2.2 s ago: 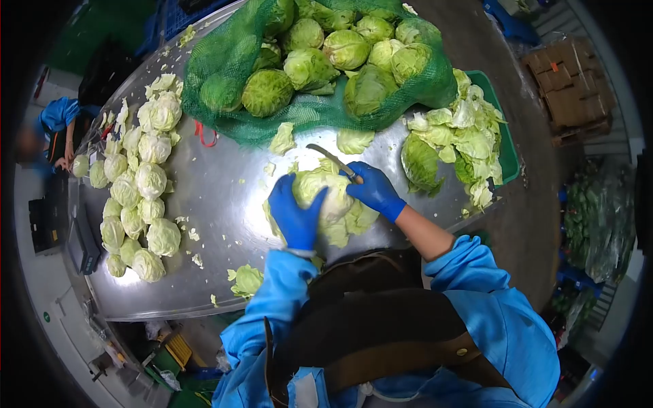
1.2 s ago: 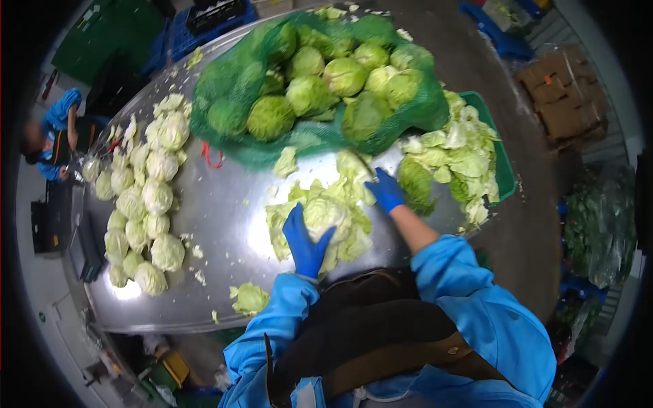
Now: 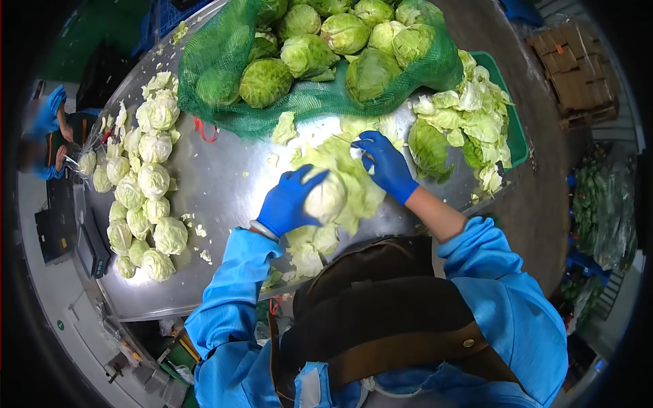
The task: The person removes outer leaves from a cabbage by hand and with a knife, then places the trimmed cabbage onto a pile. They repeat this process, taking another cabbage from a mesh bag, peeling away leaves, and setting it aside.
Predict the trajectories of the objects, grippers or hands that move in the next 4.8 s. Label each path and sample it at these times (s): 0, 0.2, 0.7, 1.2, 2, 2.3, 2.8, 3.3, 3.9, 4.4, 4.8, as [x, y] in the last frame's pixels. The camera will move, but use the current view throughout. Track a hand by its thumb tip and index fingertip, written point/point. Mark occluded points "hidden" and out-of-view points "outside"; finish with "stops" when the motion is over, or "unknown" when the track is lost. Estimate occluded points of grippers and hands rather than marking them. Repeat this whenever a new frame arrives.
pale green cabbage: [322, 196] [329, 168] [332, 163] [319, 194] [327, 189] [296, 204] [310, 192] [322, 176] [326, 203] [324, 205] [310, 216]
curved knife: [361, 154] [345, 157] [346, 134] [357, 135] hidden hidden [317, 164] [326, 169] [350, 134] [331, 156] [311, 180]
bunch of loose pale cabbage leaves: [350, 184] [350, 184] [350, 184] [350, 184] [350, 184] [356, 176] [370, 154] stops
left hand: [322, 219]/[327, 170] [342, 188]/[299, 155] [351, 191]/[308, 156] [331, 222]/[293, 183] [346, 200]/[309, 177] [266, 206]/[289, 193] [311, 213]/[279, 191] [340, 195]/[297, 165] [330, 226]/[304, 193] [318, 234]/[303, 200] [329, 227]/[294, 198]
right hand: [367, 158]/[357, 144] [367, 181]/[357, 159] [355, 146]/[351, 133] [352, 149]/[361, 134] [317, 167]/[322, 161] [338, 160]/[341, 158] [325, 197]/[328, 167] [357, 187]/[341, 167] [354, 154]/[362, 144] [317, 174]/[327, 156] [325, 178]/[335, 179]

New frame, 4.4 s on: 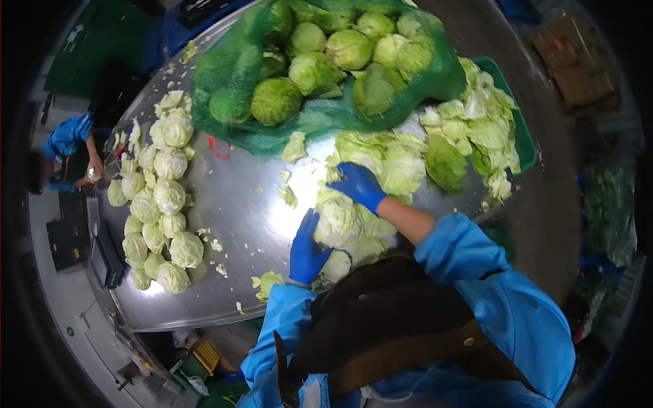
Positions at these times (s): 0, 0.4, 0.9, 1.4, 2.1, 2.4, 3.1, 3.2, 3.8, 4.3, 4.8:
pale green cabbage: [337, 218] [323, 229] [295, 222] [296, 225] [313, 233] [307, 228] [298, 218] [296, 218] [316, 232] [317, 232] [316, 215]
curved knife: [342, 171] [324, 195] [294, 232] [291, 198] [312, 206] [308, 205] [302, 203] [301, 203] [337, 149] [349, 157] [320, 182]
left hand: [332, 247]/[316, 215] [342, 240]/[308, 212] [279, 218]/[298, 205] [311, 239]/[271, 211] [320, 253]/[289, 205] [308, 254]/[278, 206] [273, 227]/[291, 206] [275, 226]/[301, 205] [300, 241]/[311, 218] [339, 246]/[323, 218] [329, 233]/[288, 213]
right hand: [329, 189]/[338, 171] [337, 193]/[347, 193] [301, 233]/[296, 201] [308, 229]/[305, 196] [307, 213]/[313, 193] [325, 220]/[325, 186] [328, 221]/[325, 183] [321, 218]/[317, 187] [345, 165]/[348, 149] [356, 171]/[362, 161] [325, 207]/[328, 189]

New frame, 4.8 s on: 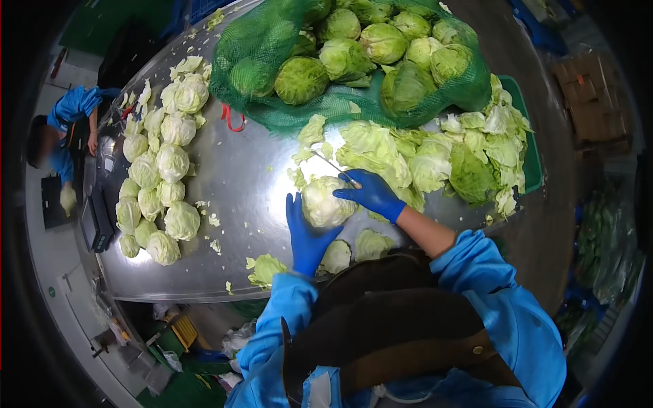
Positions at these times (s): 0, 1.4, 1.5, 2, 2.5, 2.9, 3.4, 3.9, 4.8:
pale green cabbage: [328, 202] [331, 198] [333, 199] [316, 217] [316, 219] [313, 218] [293, 208] [262, 209] [277, 199]
curved knife: [337, 169] hidden hidden [328, 179] [326, 190] [343, 155] [301, 170] [329, 172] [317, 172]
left hand: [338, 222]/[300, 195] [337, 221]/[305, 172] [337, 223]/[308, 173] [322, 234]/[290, 208] [305, 213]/[289, 203] [282, 221]/[287, 192] [268, 208]/[284, 187] [274, 210]/[269, 189] [276, 218]/[249, 182]
right hand: [338, 195]/[342, 177] [376, 197]/[373, 189] [380, 174]/[379, 166] [329, 197]/[334, 198] [330, 222]/[333, 198] [341, 198]/[350, 170] [310, 221]/[312, 174] [324, 227]/[319, 207] [308, 211]/[311, 182]

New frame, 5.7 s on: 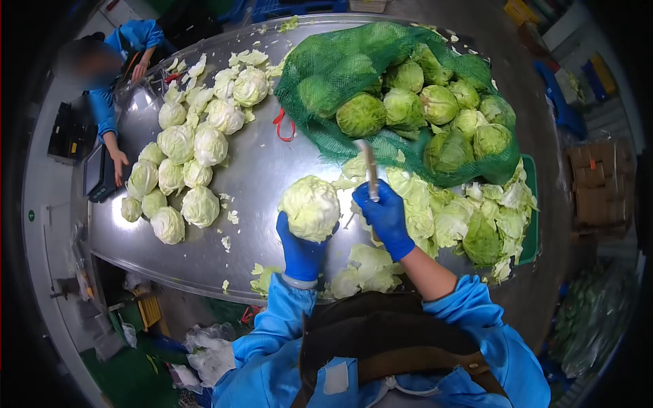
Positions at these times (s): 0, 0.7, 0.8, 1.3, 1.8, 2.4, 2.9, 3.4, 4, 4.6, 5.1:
pale green cabbage: [310, 208] [313, 211] [315, 213] [313, 224] [319, 219] [306, 208] [254, 185] [219, 159] [201, 162] stops
curved knife: [371, 175] [352, 188] [353, 192] [380, 192] [381, 200] hidden hidden hidden hidden [450, 196] [403, 163]
green cabbage: [361, 115] [361, 115] [361, 115] [361, 115] [361, 115] [361, 115] [361, 115] [361, 115] [361, 115] [358, 115] [373, 168]
bunch of loose pale cabbage leaves: [420, 209] [420, 209] [420, 209] [420, 209] [420, 209] [420, 209] [420, 209] [408, 209] [481, 212] stops
large dark green cabbage leaf: [482, 239] [482, 239] [482, 239] [482, 239] [482, 239] [482, 239] [482, 239] [482, 239] [523, 239] hidden hidden
left hand: [285, 214]/[302, 194] [291, 220]/[303, 196] [294, 223]/[303, 200] [293, 222]/[311, 206] [294, 218]/[318, 206] [287, 210]/[310, 197] [261, 183]/[233, 178] [231, 162]/[210, 150] [380, 133]/[379, 115] [408, 125]/[398, 106] [378, 181]/[371, 165]
right hand: [353, 197]/[356, 195] [340, 217]/[346, 206] [339, 219]/[347, 205] [370, 220]/[370, 211] [352, 232]/[354, 226] [324, 224]/[325, 211] [362, 247]/[354, 233] [360, 230]/[345, 216] [459, 238]/[449, 229] [443, 211]/[439, 189] [399, 181]/[406, 154]

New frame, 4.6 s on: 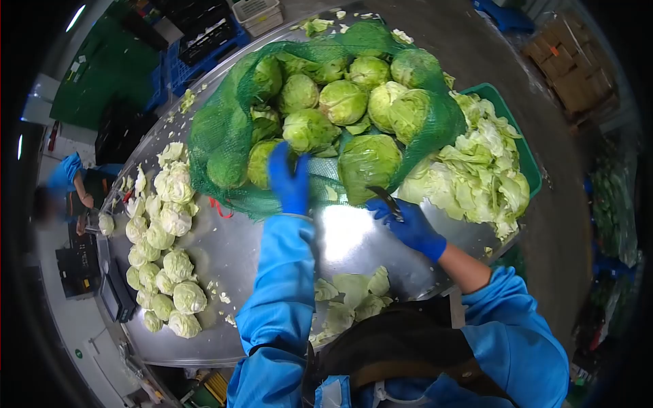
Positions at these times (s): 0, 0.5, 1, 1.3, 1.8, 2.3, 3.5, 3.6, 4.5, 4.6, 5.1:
curved knife: [389, 203] [331, 189] [345, 237] [364, 256] [329, 261] [338, 260] [343, 264] [347, 255] [345, 245] [346, 242] [341, 253]
green cabbage: [269, 164] [315, 200] [325, 266] [317, 265] [316, 258] [319, 258] [346, 267] [346, 266] [344, 276] [342, 283] [328, 281]
left hand: [306, 156]/[287, 143] [304, 230]/[289, 218] [323, 285]/[286, 261] [331, 286]/[292, 258] [332, 275]/[295, 247] [331, 271]/[296, 243] [348, 278]/[320, 258] [347, 279]/[321, 257] [342, 295]/[313, 273] [342, 307]/[313, 281] [298, 289]/[317, 277]
right hand: [389, 222]/[373, 203] [334, 210]/[330, 177] [350, 261]/[330, 244] [367, 265]/[367, 250] [350, 274]/[345, 268] [348, 266]/[347, 264] [356, 272]/[346, 254] [353, 262]/[345, 246] [351, 259]/[354, 243] [352, 254]/[357, 240] [346, 267]/[342, 251]

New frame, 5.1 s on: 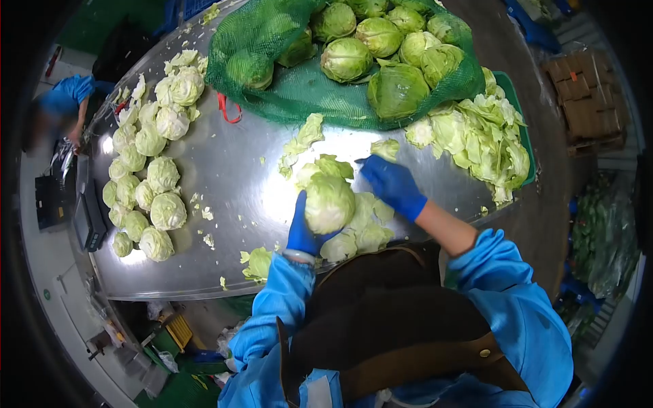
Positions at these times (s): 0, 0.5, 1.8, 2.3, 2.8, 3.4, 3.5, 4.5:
curved knife: [359, 162] [343, 152] hidden [337, 170] [341, 148] [350, 166] [336, 173] [339, 166]
green cabbage: [329, 203] [334, 195] [319, 193] [326, 178] [329, 206] [315, 193] [318, 193] [321, 194]
left hand: [305, 195]/[323, 190] [309, 188]/[334, 181] [334, 212]/[287, 180] [347, 195]/[306, 161] [337, 227]/[306, 191] [336, 207]/[290, 186] stops
right hand: [362, 177]/[359, 162] [348, 169]/[351, 161] [363, 156]/[363, 139] [347, 183]/[342, 164] [342, 174]/[348, 157] [349, 190]/[349, 172] [340, 198]/[343, 180] [347, 186]/[350, 174]

